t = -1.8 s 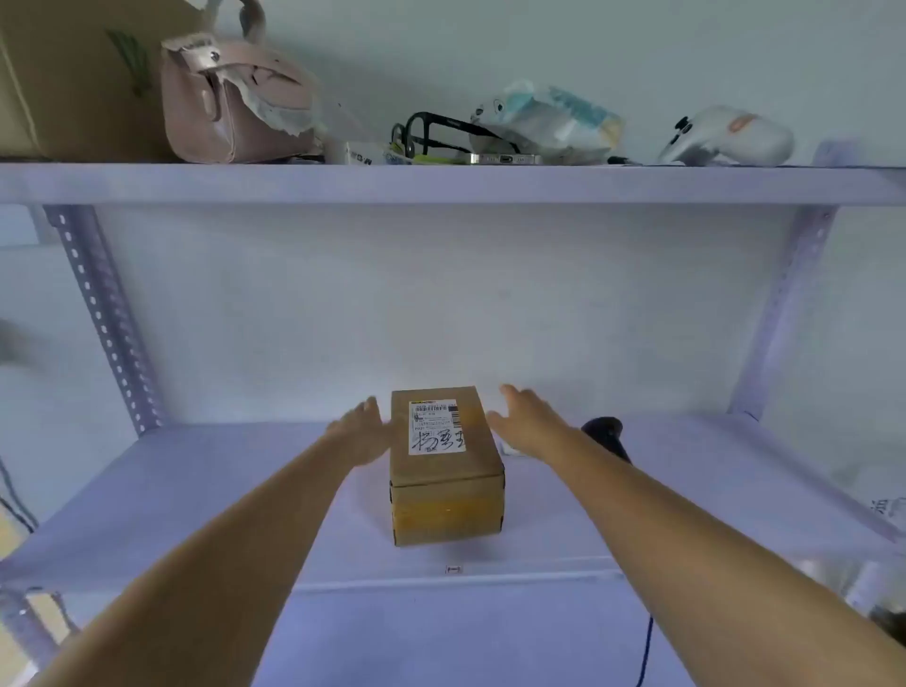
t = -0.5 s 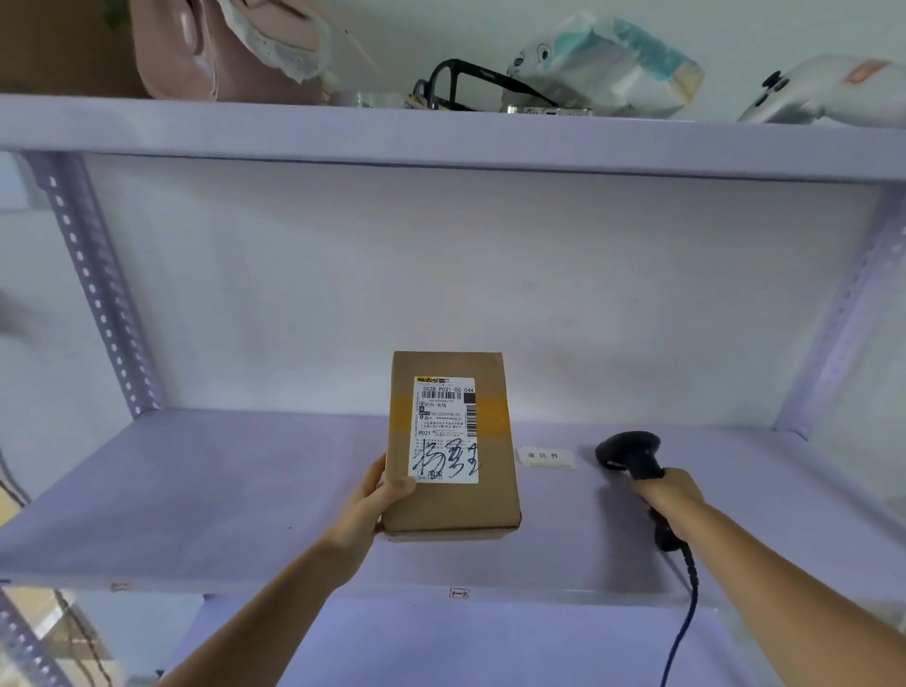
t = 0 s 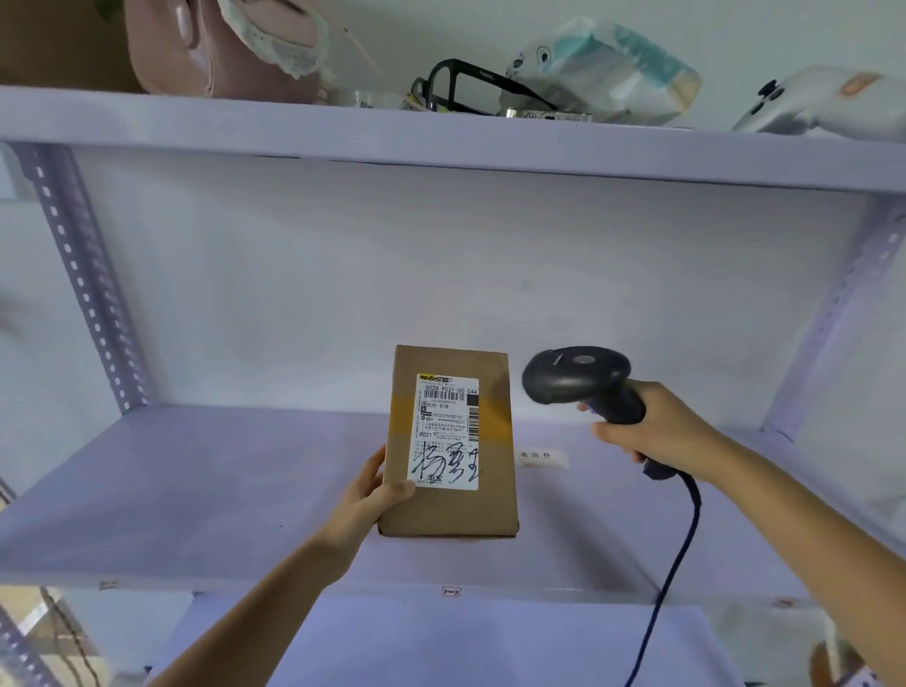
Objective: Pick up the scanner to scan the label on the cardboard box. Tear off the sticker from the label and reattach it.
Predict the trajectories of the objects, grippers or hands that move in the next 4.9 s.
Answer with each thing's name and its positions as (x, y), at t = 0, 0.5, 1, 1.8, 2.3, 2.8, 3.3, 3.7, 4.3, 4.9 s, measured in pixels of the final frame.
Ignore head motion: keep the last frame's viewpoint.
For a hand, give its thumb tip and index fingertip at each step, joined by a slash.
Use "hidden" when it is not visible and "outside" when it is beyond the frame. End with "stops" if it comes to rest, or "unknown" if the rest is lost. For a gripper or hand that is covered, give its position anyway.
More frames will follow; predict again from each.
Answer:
black barcode scanner: (612, 398) (552, 429) (542, 433) (623, 453) (637, 476) (632, 464) (620, 455) stops
small white printed sticker: (539, 458) (539, 458) (539, 458) (539, 458) (539, 458) (539, 458) (526, 451) (523, 456) (521, 453) (530, 379)
left hand: (422, 489)/(415, 446) (417, 489)/(412, 440) (417, 489)/(411, 440) (412, 493)/(407, 446) (410, 489)/(412, 448) (410, 487)/(415, 449) (412, 482)/(418, 447) (411, 482)/(418, 449) (413, 479)/(417, 447) (412, 468)/(423, 460)
right hand: (597, 429)/(585, 414) (581, 454)/(573, 457) (583, 452)/(566, 459) (622, 470)/(629, 460) (627, 481)/(643, 490) (613, 469)/(669, 445) (547, 460)/(540, 461) (556, 458)/(545, 455) (552, 454)/(544, 467) (543, 385)/(539, 386)

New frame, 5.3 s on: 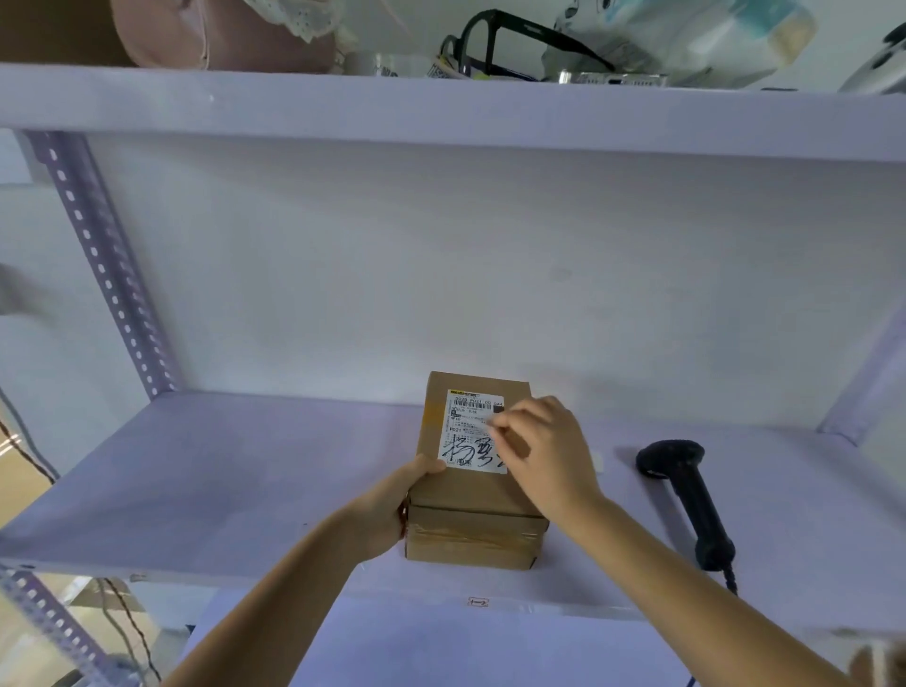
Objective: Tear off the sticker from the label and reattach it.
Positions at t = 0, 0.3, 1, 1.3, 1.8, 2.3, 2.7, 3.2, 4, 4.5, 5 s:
small white printed sticker: (546, 399) (525, 409) (463, 441) (460, 446) (463, 449) (464, 447) (466, 447) (460, 446) stops
left hand: (450, 468)/(461, 468) (449, 463)/(461, 461) (447, 454)/(456, 453) (447, 457)/(454, 466) (435, 453)/(459, 475) (441, 450)/(463, 451) (449, 452)/(468, 445) (447, 457)/(466, 454) (442, 455)/(462, 457) (442, 452)/(463, 452) (446, 442)/(460, 450)
right hand: (494, 428)/(494, 430) (482, 448)/(480, 445) (492, 433)/(478, 434) (491, 437)/(477, 437) (493, 440)/(477, 440) (491, 434)/(477, 437) (495, 437)/(479, 437) (489, 438)/(473, 436) (492, 434)/(475, 438) (493, 435)/(478, 439) (476, 448)/(469, 437)

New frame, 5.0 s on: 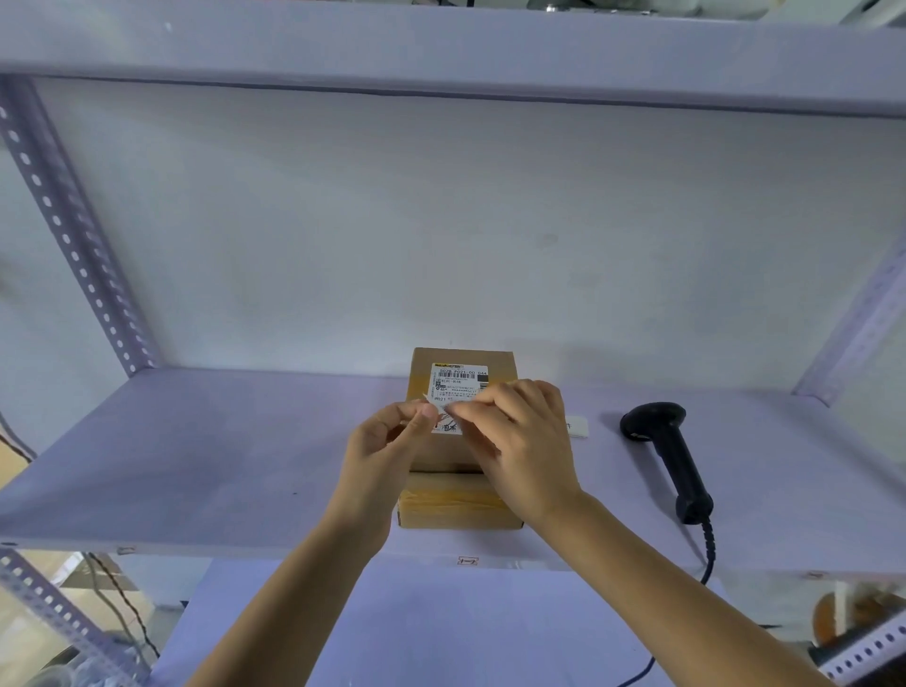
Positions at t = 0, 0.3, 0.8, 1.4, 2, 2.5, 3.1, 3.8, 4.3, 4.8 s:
small white printed sticker: (444, 405) (444, 411) (444, 410) (451, 413) (452, 417) (456, 418) stops
left hand: (433, 406)/(448, 413) (434, 405)/(444, 416) (432, 406)/(445, 416) (439, 406)/(447, 422) (439, 405)/(449, 422) (441, 402)/(457, 413) (449, 406)/(466, 412) (443, 407)/(458, 412) (447, 408)/(463, 415) (450, 409)/(467, 415)

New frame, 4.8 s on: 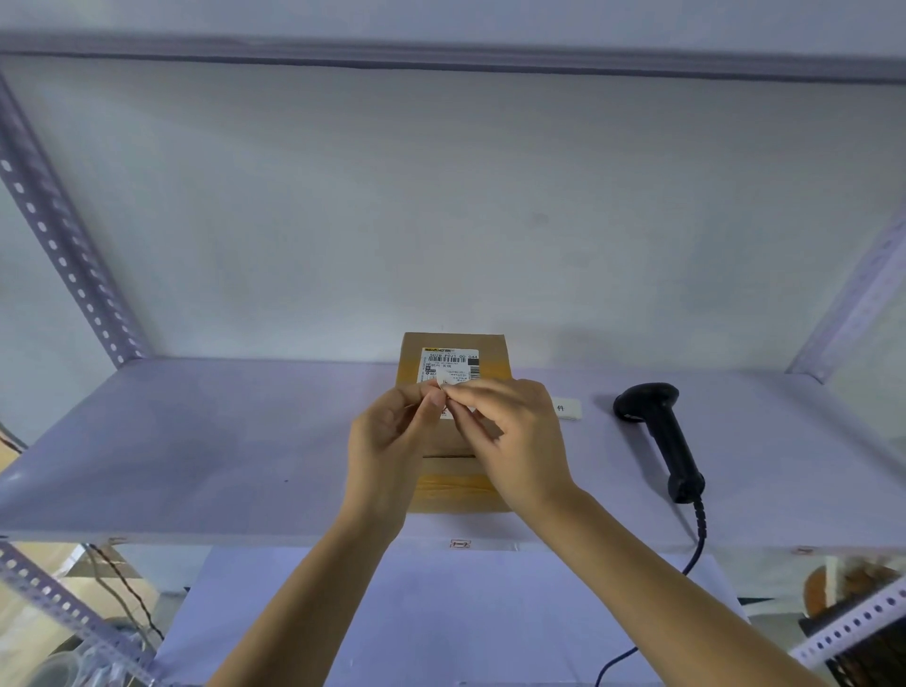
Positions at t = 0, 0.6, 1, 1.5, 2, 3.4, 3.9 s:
small white printed sticker: (446, 398) (450, 406) (454, 405) (470, 366) (471, 362) (465, 343) (458, 338)
sticker backing paper: hidden hidden hidden (415, 383) hidden (277, 462) (277, 462)
left hand: (437, 393)/(454, 399) (441, 395)/(454, 398) (442, 400)/(456, 402) (386, 397)/(402, 402) (275, 440)/(281, 450) (449, 353)/(465, 367) (431, 344)/(438, 350)
right hand: (454, 395)/(443, 388) (452, 401)/(442, 393) (458, 395)/(447, 396) (500, 358)/(492, 374) (506, 352)/(494, 361) (460, 365)/(445, 364) (485, 340)/(485, 352)

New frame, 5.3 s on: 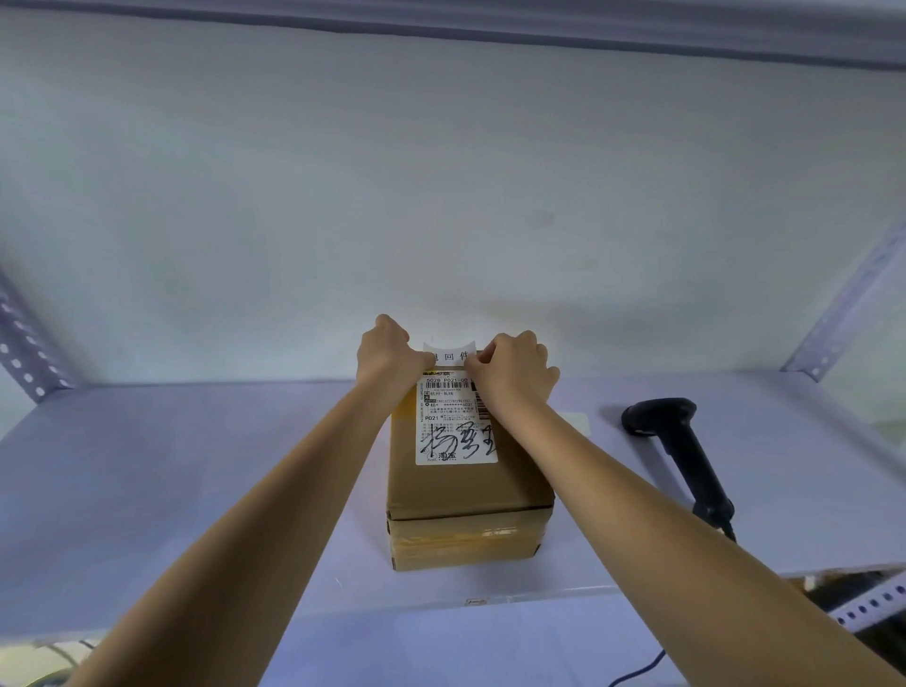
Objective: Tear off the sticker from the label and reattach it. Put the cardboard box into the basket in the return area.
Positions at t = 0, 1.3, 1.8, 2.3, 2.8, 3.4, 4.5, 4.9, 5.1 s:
cardboard box with shipping label: (464, 460) (464, 460) (462, 464) (464, 457) (581, 443) outside outside outside outside
small white printed sticker: (450, 356) (450, 357) (449, 366) (450, 363) (585, 332) outside outside outside outside
left hand: (430, 357)/(401, 338) (418, 381)/(392, 360) (429, 463)/(413, 418) (449, 561)/(427, 429) (554, 580)/(495, 397) outside outside outside outside
right hand: (476, 352)/(483, 360) (503, 366)/(501, 338) (498, 464)/(501, 423) (490, 547)/(507, 426) (601, 588)/(676, 421) outside outside outside outside

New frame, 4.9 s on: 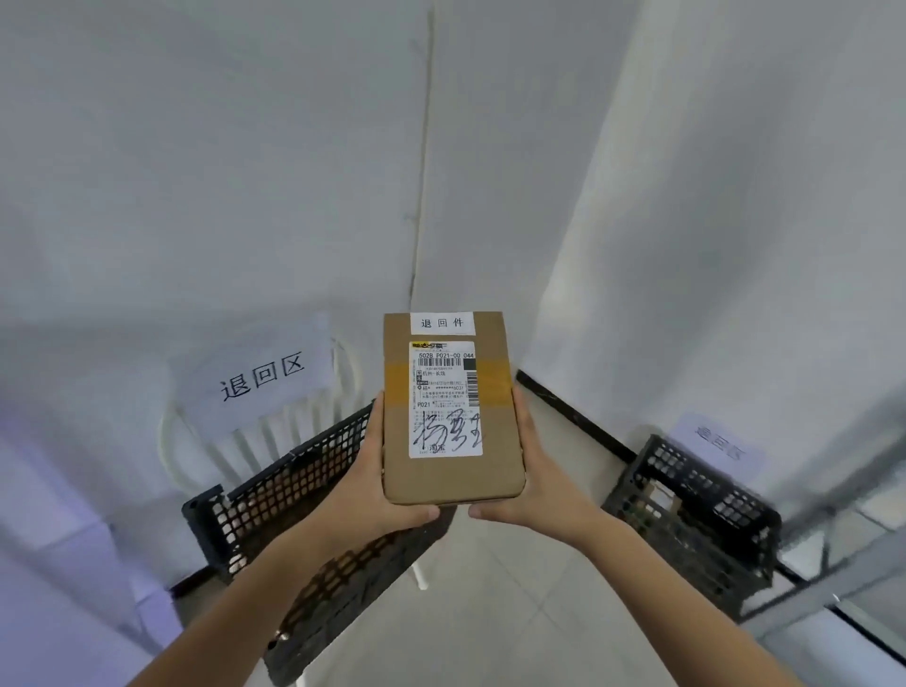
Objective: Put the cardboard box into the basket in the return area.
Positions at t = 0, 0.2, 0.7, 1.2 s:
cardboard box with shipping label: (450, 408) (427, 396) (365, 463) (341, 508)
small white printed sticker: (442, 323) (409, 322) (343, 413) (318, 468)
left hand: (438, 513)/(395, 389) (440, 487)/(377, 387) (393, 513)/(321, 464) (366, 548)/(299, 523)
right hand: (478, 512)/(515, 386) (472, 479)/(480, 363) (407, 511)/(394, 427) (384, 533)/(369, 469)

